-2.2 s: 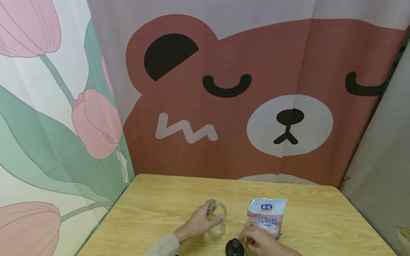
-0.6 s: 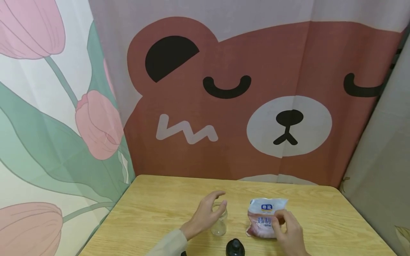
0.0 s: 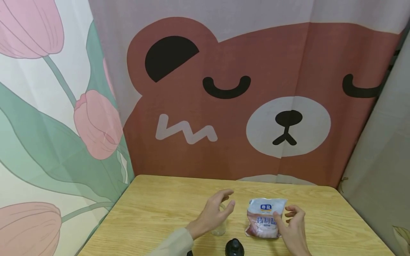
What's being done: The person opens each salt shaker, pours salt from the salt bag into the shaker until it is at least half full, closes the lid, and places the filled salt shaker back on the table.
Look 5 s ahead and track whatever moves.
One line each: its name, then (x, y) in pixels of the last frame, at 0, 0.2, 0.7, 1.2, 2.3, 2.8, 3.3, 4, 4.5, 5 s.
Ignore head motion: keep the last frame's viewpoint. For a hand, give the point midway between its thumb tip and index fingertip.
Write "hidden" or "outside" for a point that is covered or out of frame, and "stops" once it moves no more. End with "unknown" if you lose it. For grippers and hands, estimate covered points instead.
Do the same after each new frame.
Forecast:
left hand: (236, 198) (239, 197) (247, 200) (251, 206) (253, 210) (254, 212) (255, 215) (255, 221) (255, 218) (258, 216)
right hand: (285, 210) (281, 210) (274, 213) (270, 218) (271, 227) (272, 228) (272, 228) (271, 227) (270, 225) (270, 221)

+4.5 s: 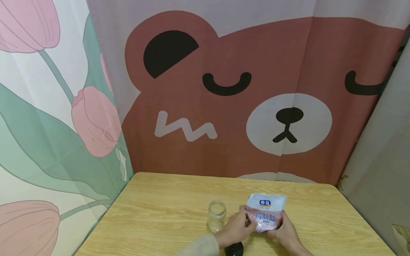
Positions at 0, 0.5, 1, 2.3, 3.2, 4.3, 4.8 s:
blue and pink salt bag: (265, 213) (265, 209) (265, 209) (260, 198) (264, 201) (262, 199) (260, 197)
left hand: (254, 216) (258, 214) (259, 216) (257, 207) (264, 209) (243, 199) (224, 196)
right hand: (270, 223) (270, 219) (269, 220) (273, 202) (277, 194) stops

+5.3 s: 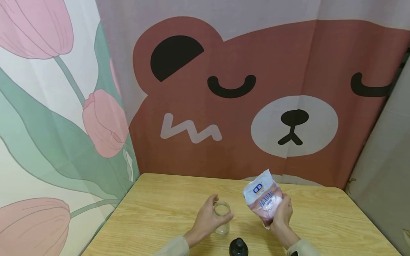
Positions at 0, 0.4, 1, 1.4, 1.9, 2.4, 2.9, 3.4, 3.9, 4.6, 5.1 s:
blue and pink salt bag: (263, 198) (262, 198) (258, 197) (255, 195) (252, 195) (250, 194) (248, 193) stops
left hand: (227, 204) (228, 209) (233, 212) stops
right hand: (284, 195) (282, 195) (278, 194) (277, 192) (275, 192) (273, 191) (272, 188) (271, 187) (270, 188) (269, 186) (268, 184)

